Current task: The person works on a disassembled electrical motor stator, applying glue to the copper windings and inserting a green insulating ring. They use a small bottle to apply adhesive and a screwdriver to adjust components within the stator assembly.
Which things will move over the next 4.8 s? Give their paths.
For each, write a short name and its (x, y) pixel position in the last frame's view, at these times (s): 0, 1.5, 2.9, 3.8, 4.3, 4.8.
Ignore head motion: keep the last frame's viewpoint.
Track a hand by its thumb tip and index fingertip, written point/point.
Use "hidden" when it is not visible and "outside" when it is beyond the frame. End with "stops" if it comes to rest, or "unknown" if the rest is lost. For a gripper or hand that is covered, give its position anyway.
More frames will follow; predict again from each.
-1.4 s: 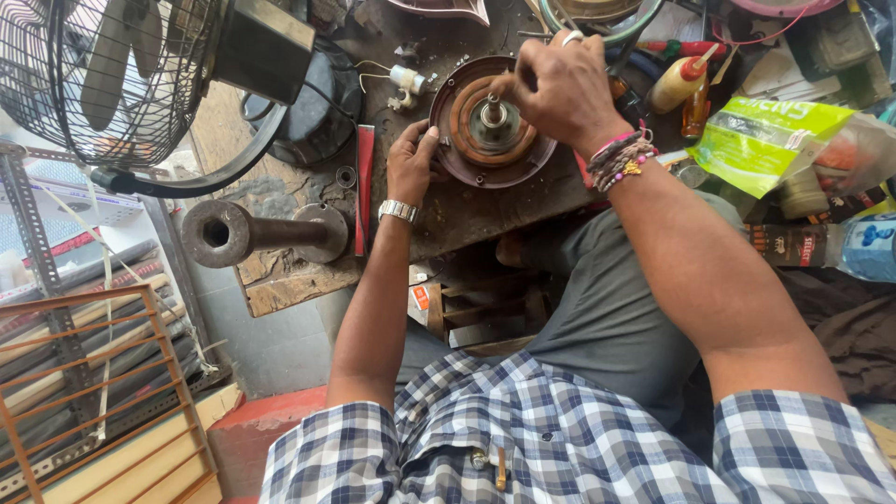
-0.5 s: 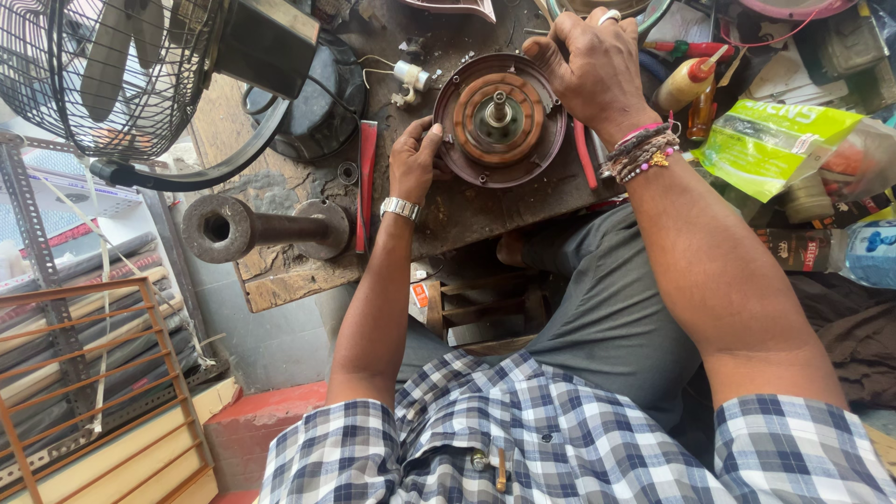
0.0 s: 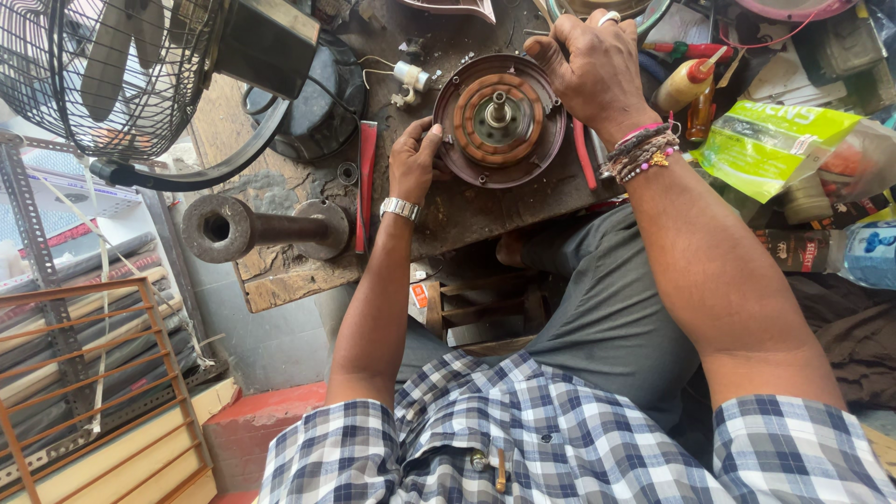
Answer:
right hand: (528, 50)/(561, 56) (524, 50)/(560, 64) (499, 127)/(504, 94) (490, 120)/(503, 101) stops

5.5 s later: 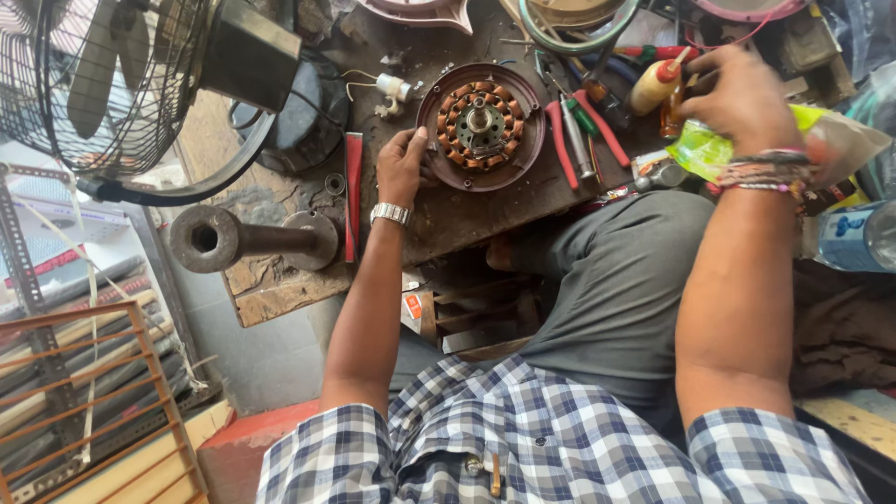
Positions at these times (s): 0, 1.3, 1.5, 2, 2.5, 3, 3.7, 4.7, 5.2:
copper-wound motor stator in maroon housing: (480, 127) (498, 105) (497, 103) (498, 104) (498, 103) (486, 132) stops
small squeeze bottle with red cap: (655, 84) (559, 85) (539, 87) (541, 88) (555, 85) (673, 76) (662, 101) stops
left hand: (423, 130)/(430, 134) (467, 62)/(455, 51) (471, 61)/(459, 50) (470, 61)/(458, 48) (467, 61)/(456, 54) (433, 114)/(427, 116) (426, 125)/(420, 103) (429, 133)/(421, 108) (421, 144)/(411, 127)
right hand: (684, 107)/(702, 70) (552, 112)/(564, 66) (541, 110)/(538, 67) (547, 106)/(538, 69) (551, 106)/(563, 61) (673, 88)/(720, 22) (501, 124)/(494, 76) (465, 118)/(484, 78) (498, 71)/(504, 56)

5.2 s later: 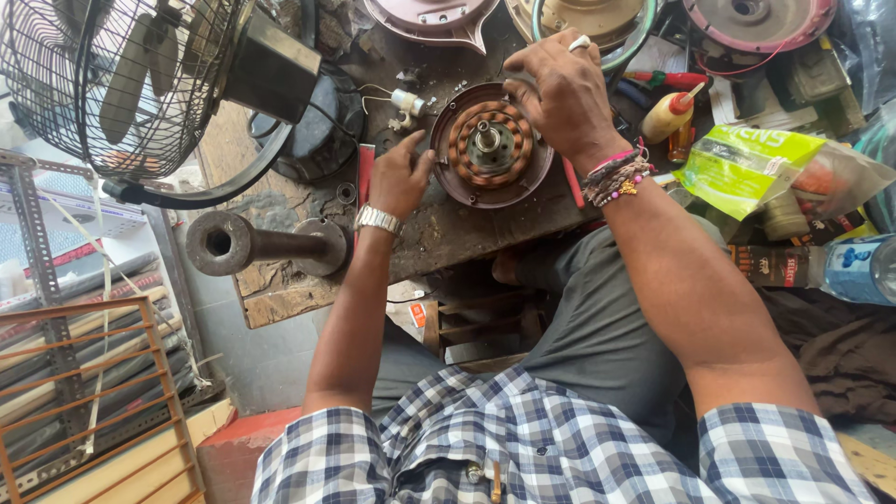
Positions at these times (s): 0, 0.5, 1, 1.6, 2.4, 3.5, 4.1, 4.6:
green metal ring: (595, 18) (591, 22) (595, 23) (594, 22) (580, 20) (497, 222) (489, 214) (494, 207)
left hand: (429, 154)/(420, 137) (446, 195)/(416, 168) (472, 194)/(434, 170) (427, 185)/(412, 166) (494, 228)/(488, 226) (509, 236)/(496, 171) (493, 221)/(485, 184) (495, 212)/(487, 192)
right hand: (507, 84)/(513, 69) (544, 65)/(537, 28) (536, 83)/(532, 59) (538, 73)/(528, 53) (607, 42)/(600, 29) (496, 228)/(495, 213) (747, 90)/(754, 78) (779, 91)/(811, 63)

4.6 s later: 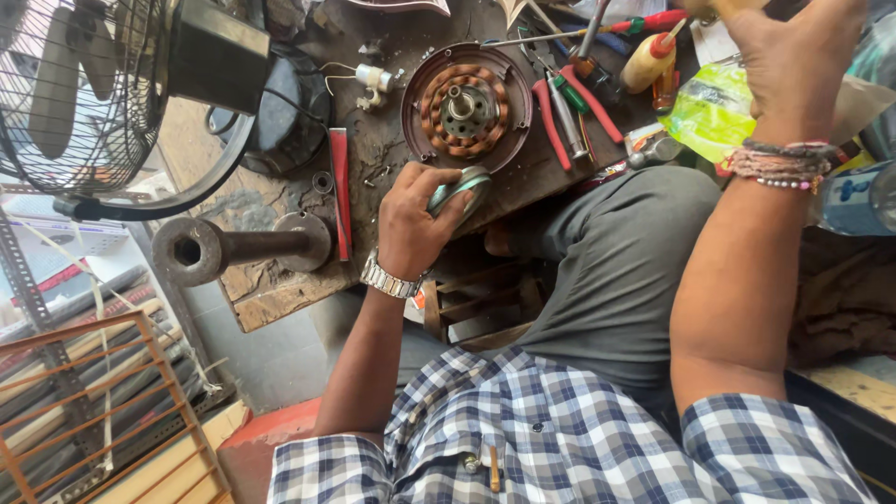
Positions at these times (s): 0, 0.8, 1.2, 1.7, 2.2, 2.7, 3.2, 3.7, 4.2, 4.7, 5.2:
green metal ring: (459, 192) (452, 218) (458, 216) (464, 200) (454, 187) (459, 182) (462, 184) (467, 192) (477, 192) stops
small piece of tan sandpaper: (728, 7) (479, 198) hidden hidden hidden hidden (442, 272) (450, 268) (458, 265) (436, 270) (456, 248)
left hand: (466, 195)/(456, 175) (469, 169)/(471, 165) (471, 170)/(472, 162) (470, 178)/(471, 167) (478, 180)/(475, 168) (484, 176)/(479, 164) (485, 179)/(482, 165) (493, 188)/(485, 167) (492, 191)/(491, 168) stops
right hand: (754, 34)/outside (472, 206)/(487, 151) (495, 195)/(477, 156) (446, 243)/(432, 227) (464, 234)/(464, 227) (439, 288)/(420, 240) (451, 254)/(440, 237) (436, 248)/(438, 243) (473, 250)/(467, 246) (449, 289)/(441, 243) (485, 246)/(478, 214)

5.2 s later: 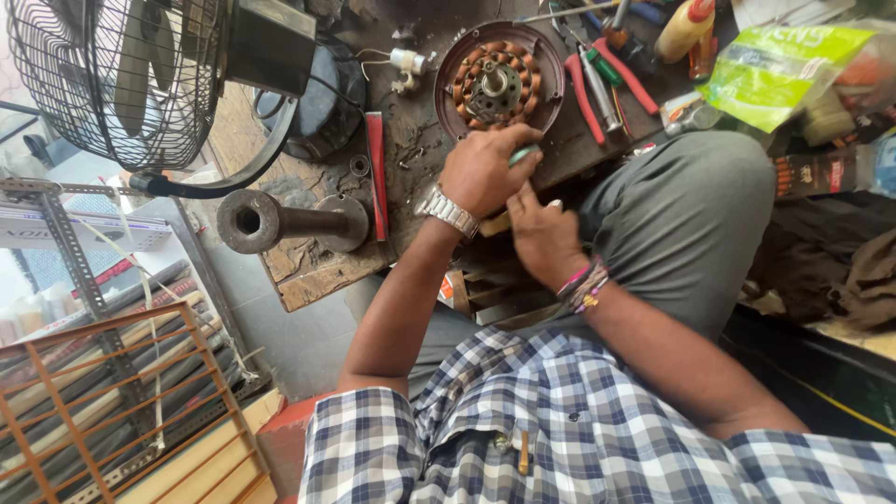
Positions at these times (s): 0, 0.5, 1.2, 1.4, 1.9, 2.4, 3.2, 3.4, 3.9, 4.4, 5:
small piece of tan sandpaper: (494, 224) (498, 223) (502, 222) (504, 222) hidden hidden hidden (508, 227) (483, 237) (480, 237) (520, 201)
left hand: (538, 154)/(535, 133) (542, 148)/(540, 128) (539, 151)/(537, 133) (536, 151)/(536, 133) (538, 149)/(536, 127) (548, 170)/(541, 133) (540, 148)/(544, 123) (538, 148)/(543, 123) (541, 146)/(545, 122) (538, 147)/(542, 124) (485, 179)/(466, 136)
right hand: (524, 221)/(516, 189) (483, 278)/(461, 216) (483, 281)/(463, 228) (527, 214)/(516, 182) (483, 271)/(472, 213) (480, 237)/(484, 241) (488, 261)/(474, 221) (528, 219)/(518, 186) (484, 240)/(482, 207) (500, 228)/(487, 211) (523, 223)/(500, 191)

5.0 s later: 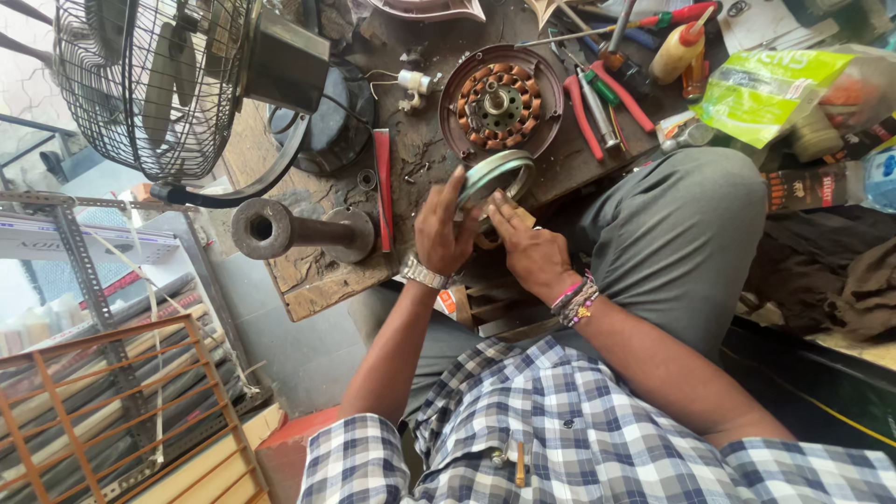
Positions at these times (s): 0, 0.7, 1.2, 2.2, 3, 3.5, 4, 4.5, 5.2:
green metal ring: (494, 186) (515, 171) (510, 171) (504, 185) (504, 171) (505, 173) (507, 174) (510, 191) (494, 93)
small piece of tan sandpaper: (515, 220) (510, 226) (501, 229) (492, 243) (484, 257) (513, 220) (545, 135) outside hidden
left hand: (479, 199)/(460, 159) (523, 170)/(522, 146) (525, 164)/(520, 147) (498, 190)/(490, 160) (513, 169)/(506, 154) (513, 171)/(505, 157) (516, 172)/(508, 154) (514, 178)/(508, 144) (440, 99)/(433, 72)
right hand: (518, 242)/(496, 209) (520, 233)/(503, 219) (520, 242)/(498, 220) (479, 257)/(466, 247) (503, 252)/(478, 228) (531, 228)/(509, 202) (736, 82)/(726, 95) outside (531, 64)/(529, 44)

